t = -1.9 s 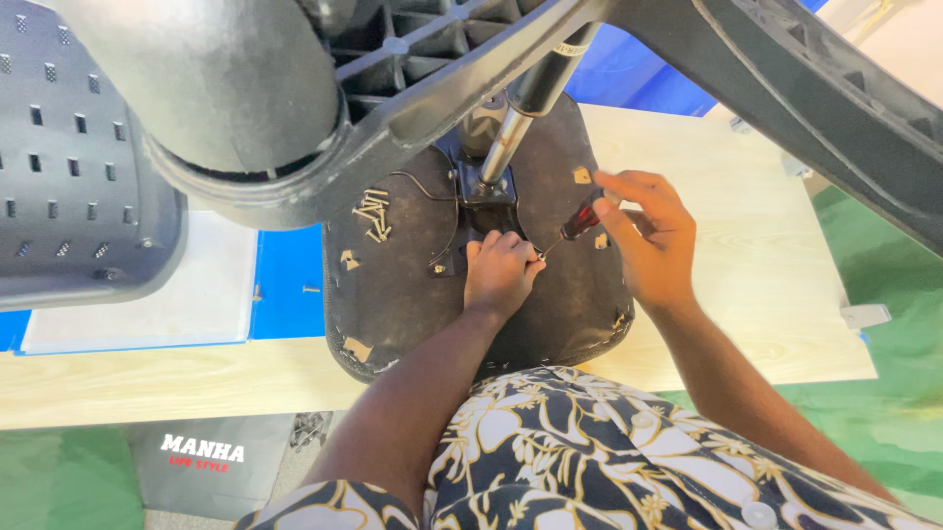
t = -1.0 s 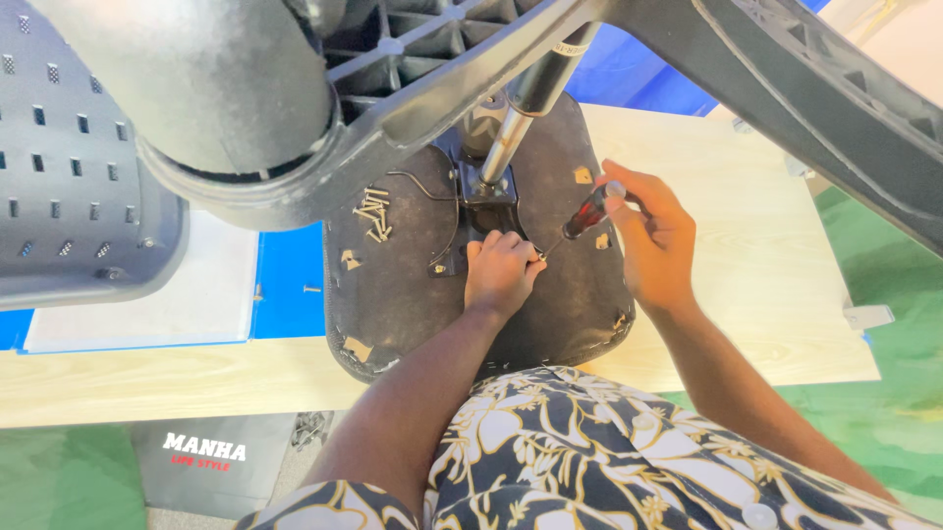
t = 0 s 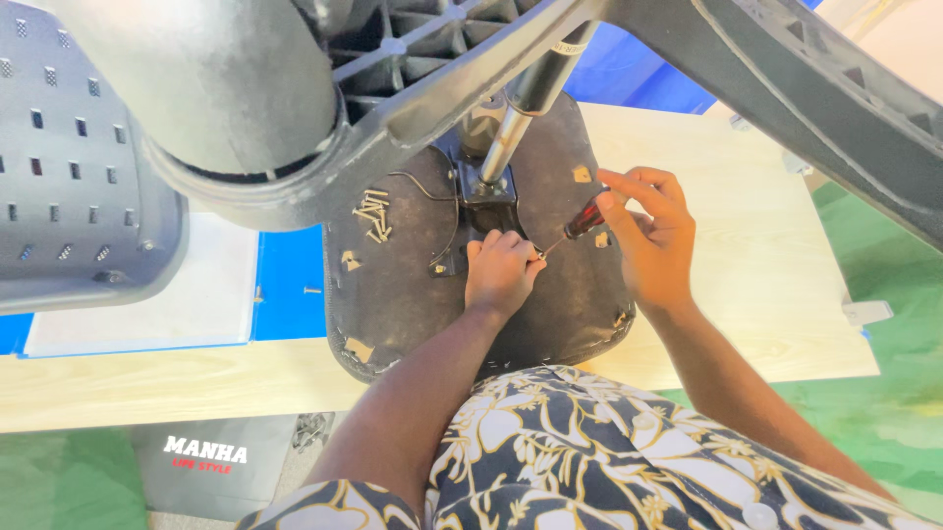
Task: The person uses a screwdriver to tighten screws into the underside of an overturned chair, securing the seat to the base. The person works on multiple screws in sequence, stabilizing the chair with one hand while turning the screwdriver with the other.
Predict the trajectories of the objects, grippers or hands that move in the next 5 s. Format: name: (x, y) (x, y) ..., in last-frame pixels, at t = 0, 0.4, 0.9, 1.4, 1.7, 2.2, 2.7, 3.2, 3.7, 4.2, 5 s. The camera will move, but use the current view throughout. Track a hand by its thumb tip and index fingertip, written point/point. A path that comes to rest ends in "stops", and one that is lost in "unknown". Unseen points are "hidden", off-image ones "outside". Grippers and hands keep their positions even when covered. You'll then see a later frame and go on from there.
right hand: (606, 204)/(602, 177) (610, 204)/(600, 181) (608, 201)/(603, 172) (605, 198)/(600, 174) (619, 196)/(601, 171) (614, 197)/(599, 173) (620, 192)/(604, 171) (623, 192)/(602, 172) (614, 195)/(600, 170) stops

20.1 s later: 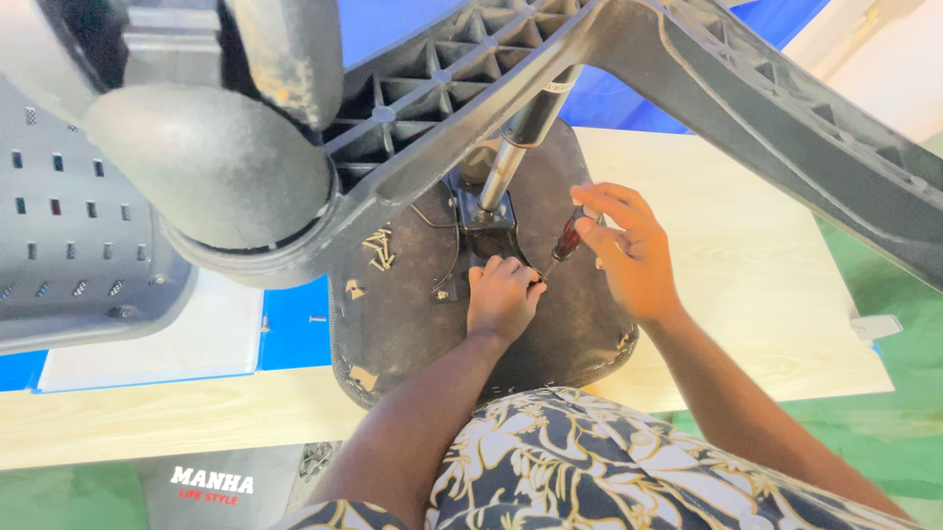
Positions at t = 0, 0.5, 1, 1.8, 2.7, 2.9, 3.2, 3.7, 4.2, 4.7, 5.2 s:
red and black screwdriver: (567, 240) (568, 237) (572, 237) (568, 238) (574, 242) (574, 246) (564, 250) (568, 254) (572, 254) (571, 265) (581, 260)
right hand: (586, 227)/(577, 196) (590, 225)/(584, 194) (588, 225)/(581, 195) (589, 230)/(582, 194) (587, 224)/(595, 198) (575, 240)/(585, 203) (563, 239)/(582, 234) (565, 265)/(588, 253) (571, 255)/(609, 250) (581, 278)/(600, 267) (583, 281)/(602, 267)

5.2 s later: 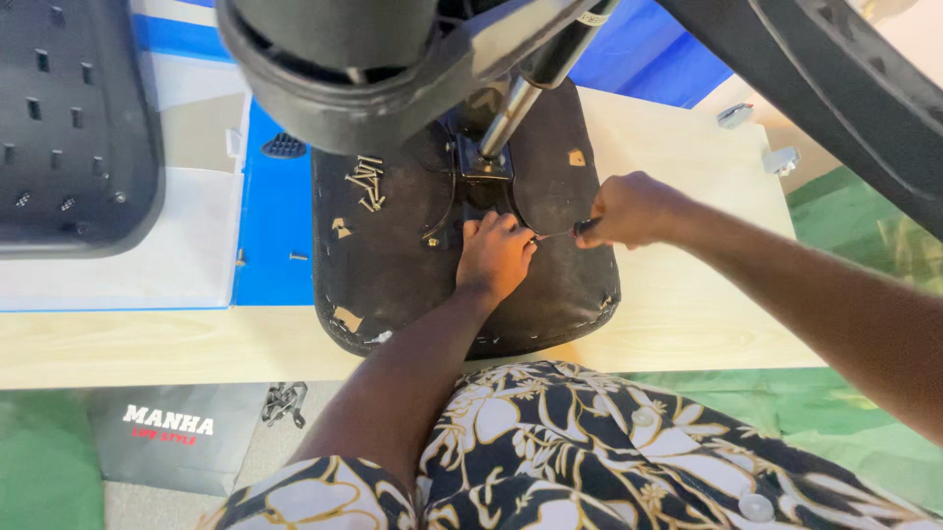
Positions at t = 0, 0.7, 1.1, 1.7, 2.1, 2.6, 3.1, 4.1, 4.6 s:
red and black screwdriver: (581, 228) (577, 227) (581, 232) (565, 222) (488, 219) (467, 221) (466, 220) (444, 217) (452, 221)
left hand: (532, 248)/(529, 238) (532, 250)/(529, 242) (532, 251)/(531, 243) (510, 246)/(506, 241) (435, 241)/(427, 232) stops
right hand: (581, 249)/(601, 237) (577, 235)/(604, 234) (580, 232)/(609, 244) (571, 238)/(588, 230) (500, 231)/(508, 219) (478, 232)/(493, 220) (477, 229)/(494, 217) (469, 223)/(485, 210) (466, 214)/(494, 216)

